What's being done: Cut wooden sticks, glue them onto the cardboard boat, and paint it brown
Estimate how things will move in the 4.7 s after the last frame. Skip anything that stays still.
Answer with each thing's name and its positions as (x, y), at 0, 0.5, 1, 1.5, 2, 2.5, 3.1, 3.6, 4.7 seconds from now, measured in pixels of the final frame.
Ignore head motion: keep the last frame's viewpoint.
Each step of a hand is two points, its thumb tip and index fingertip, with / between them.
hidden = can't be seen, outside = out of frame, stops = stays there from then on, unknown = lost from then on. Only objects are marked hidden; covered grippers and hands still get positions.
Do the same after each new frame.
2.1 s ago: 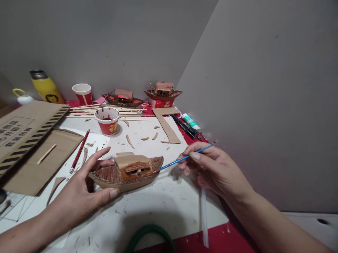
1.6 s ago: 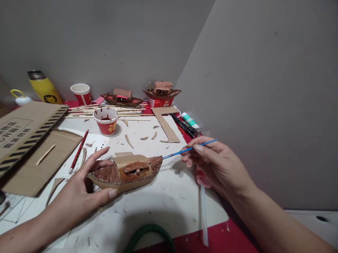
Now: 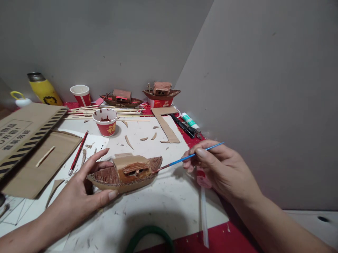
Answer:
right hand: (193, 149)/(190, 153) (194, 147)/(191, 153) (194, 148)/(191, 154) (198, 147)/(195, 152) (194, 149)/(191, 154) (194, 148)/(190, 155) (195, 152)/(190, 156) (194, 153)/(188, 159) (192, 156)/(185, 161)

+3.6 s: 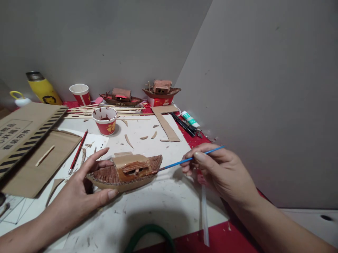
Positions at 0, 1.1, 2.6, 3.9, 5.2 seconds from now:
blue paintbrush: (188, 160) (190, 159) (194, 156) (194, 155) (190, 158)
right hand: (194, 152)/(188, 157) (192, 155)/(185, 160) (200, 149)/(195, 154) (198, 149)/(192, 155) (197, 150)/(192, 155)

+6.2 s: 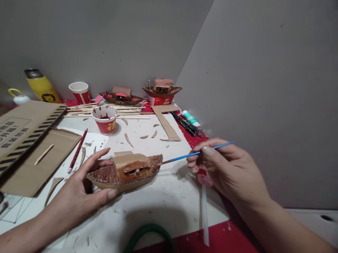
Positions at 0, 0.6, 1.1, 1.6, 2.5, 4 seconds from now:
blue paintbrush: (195, 153) (195, 152) (196, 153) (194, 160) (169, 193) (212, 182)
right hand: (201, 148)/(195, 150) (201, 148)/(194, 151) (200, 150)/(193, 152) (197, 157)/(189, 158) (186, 205)/(169, 197) (210, 189)/(199, 183)

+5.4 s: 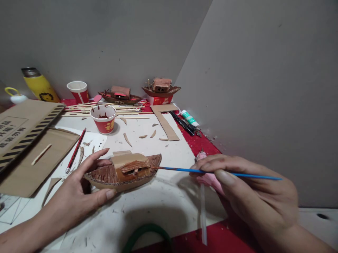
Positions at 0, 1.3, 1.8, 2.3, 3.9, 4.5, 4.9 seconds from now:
partly painted cardboard boat: (124, 172) hidden hidden (103, 207) (103, 198) (104, 200) (104, 187)
blue paintbrush: (211, 172) (200, 158) (203, 173) (208, 199) (114, 102) (103, 107) (105, 108)
right hand: (215, 173)/(204, 174) (208, 153)/(196, 154) unknown

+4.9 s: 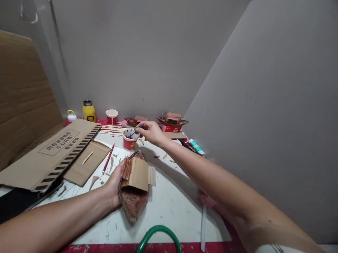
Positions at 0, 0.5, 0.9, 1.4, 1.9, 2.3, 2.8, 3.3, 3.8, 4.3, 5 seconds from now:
partly painted cardboard boat: (135, 184) (131, 177) (132, 179) (132, 181) (138, 192) (137, 193) (138, 195) (139, 192) (139, 187) (141, 188) (142, 190)
blue paintbrush: (137, 131) (143, 133) (141, 135) (147, 136) (187, 168) (190, 170) (200, 165) (201, 168) (208, 170) (209, 170) (206, 164)
red paper cup of brown paint: (130, 140) (130, 140) (130, 139) (138, 138) (171, 165) stops
left hand: (132, 157)/(143, 165) (128, 154)/(140, 160) (129, 154)/(139, 160) (129, 155)/(140, 162) (135, 166)/(147, 175) (134, 169)/(146, 174) (138, 167)/(154, 178) (137, 168)/(150, 179) (136, 165)/(148, 173) (137, 166)/(151, 173) (140, 167)/(151, 173)
right hand: (132, 128)/(132, 125) (144, 128)/(143, 126) (131, 144)/(136, 121) (136, 139)/(145, 116) (170, 169)/(176, 143) (186, 172)/(184, 159) (207, 162)/(202, 165) (209, 165)/(204, 168) (213, 169)/(210, 168) (214, 167)/(213, 169) (218, 158)/(221, 167)

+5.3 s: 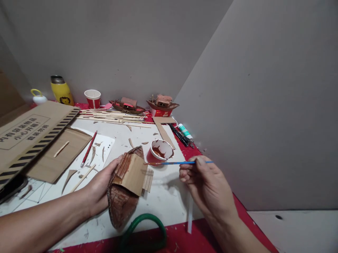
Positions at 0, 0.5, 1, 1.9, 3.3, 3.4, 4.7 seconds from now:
partly painted cardboard boat: (127, 185) (128, 188) (128, 188) (130, 192) (128, 188) stops
blue paintbrush: (180, 163) (175, 164) (171, 179) (178, 179) (173, 188) (172, 192) (180, 170)
right hand: (196, 157)/(191, 162) (191, 160)/(184, 162) (189, 171)/(181, 175) (193, 176)/(185, 176) (189, 190)/(181, 186) (190, 194)/(182, 190) (190, 173)/(185, 168)

